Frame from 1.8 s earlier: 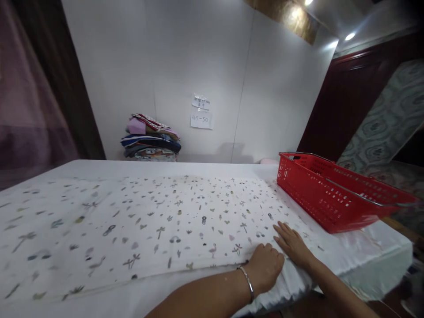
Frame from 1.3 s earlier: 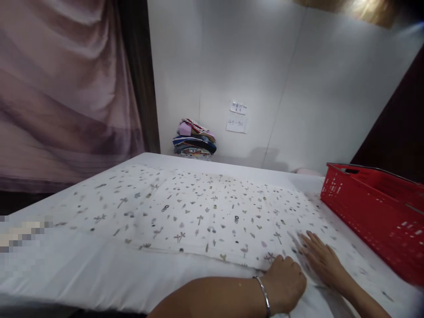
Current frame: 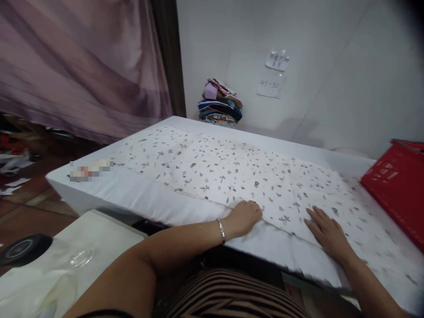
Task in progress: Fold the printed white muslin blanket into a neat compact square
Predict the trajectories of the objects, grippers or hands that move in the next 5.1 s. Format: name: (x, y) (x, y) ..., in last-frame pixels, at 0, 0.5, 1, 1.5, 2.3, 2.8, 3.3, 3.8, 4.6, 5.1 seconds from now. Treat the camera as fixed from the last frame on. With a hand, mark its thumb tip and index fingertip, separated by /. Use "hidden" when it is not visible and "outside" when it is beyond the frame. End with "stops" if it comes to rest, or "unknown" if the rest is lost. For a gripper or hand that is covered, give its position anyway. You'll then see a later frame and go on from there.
left hand: (254, 218)/(257, 218) (250, 211)/(259, 213) (258, 215)/(261, 217) (265, 220)/(263, 223) (265, 222)/(267, 222) (261, 219)/(266, 220) (262, 219)/(261, 219) (222, 205)/(226, 203) (215, 201)/(215, 205) (226, 202)/(225, 205)
right hand: (308, 223)/(306, 212) (293, 230)/(288, 223) (283, 225)/(277, 222) (284, 225)/(278, 221) (279, 230)/(274, 222) (282, 227)/(275, 222) (268, 220)/(263, 217) (265, 222)/(261, 218) (266, 221)/(260, 216) (262, 222)/(258, 213)

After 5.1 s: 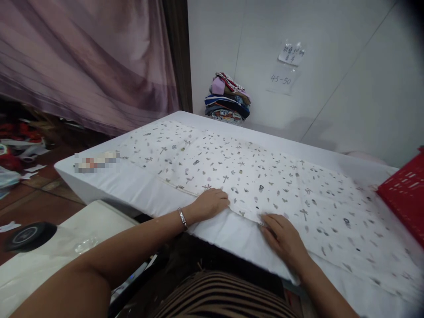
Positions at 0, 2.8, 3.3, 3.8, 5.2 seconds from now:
printed white muslin blanket: (232, 170) (222, 170) (219, 164) (224, 168) (229, 165)
right hand: (265, 228)/(261, 218) (246, 149)/(245, 147) (247, 196)/(242, 193) (242, 215)/(238, 208) (268, 229)/(262, 225)

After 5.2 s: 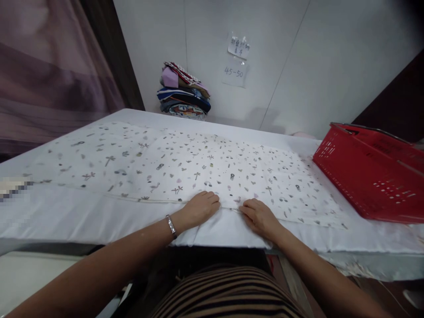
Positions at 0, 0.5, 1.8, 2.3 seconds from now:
left hand: (218, 207)/(215, 209) (215, 208)/(216, 211) (224, 210)/(228, 214) (230, 212)/(229, 215)
right hand: (244, 214)/(239, 212) (250, 214)/(241, 212) (308, 224)/(298, 217) (304, 220)/(298, 216)

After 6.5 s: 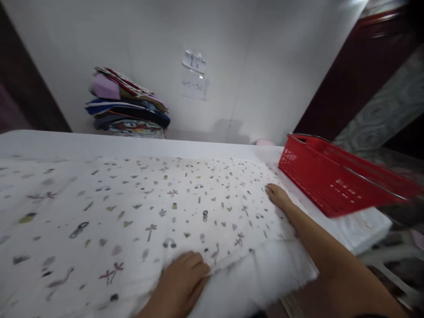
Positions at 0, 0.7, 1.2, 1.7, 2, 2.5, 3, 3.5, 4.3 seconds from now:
printed white muslin blanket: (146, 208) (161, 203) (162, 203) (162, 202) (157, 205) (154, 200) (159, 193) stops
left hand: (204, 273)/(205, 281) (212, 276)/(210, 271) (215, 279)/(214, 280) (227, 265)/(222, 260) (239, 226)/(237, 211) (241, 210)/(238, 198) (231, 185)/(229, 178) (217, 170)/(214, 165) (211, 173)/(210, 167)
right hand: (267, 191)/(265, 188) (318, 226)/(320, 228) (323, 218)/(322, 216) (318, 218)/(316, 210) (271, 210)/(266, 201) (253, 193)/(252, 186) (240, 177)/(240, 172) (234, 166)/(234, 163) (216, 166)/(215, 162)

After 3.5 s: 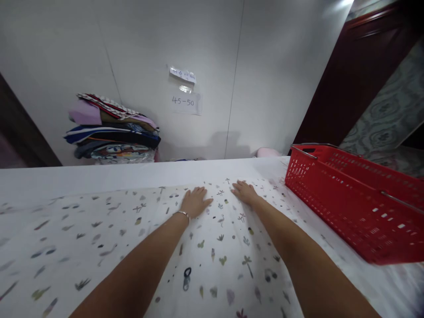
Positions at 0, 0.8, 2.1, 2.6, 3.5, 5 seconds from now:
printed white muslin blanket: (136, 243) (135, 246) (119, 261) (122, 261) (115, 282) (122, 280)
left hand: (211, 199)/(208, 191) (202, 205)/(201, 196) (202, 253)/(208, 235) outside/(224, 298) outside outside
right hand: (232, 190)/(232, 185) (209, 194)/(209, 188) (249, 208)/(245, 202) (330, 250)/(324, 241) (322, 314)/(307, 303) unknown

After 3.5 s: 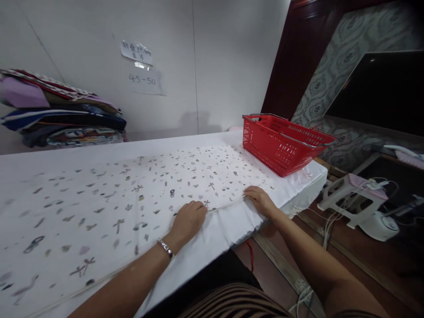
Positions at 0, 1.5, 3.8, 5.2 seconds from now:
printed white muslin blanket: (123, 196) (127, 193) (110, 217) (109, 210)
left hand: (203, 213)/(206, 215) (204, 213)/(206, 215) (146, 265)/(146, 266) outside

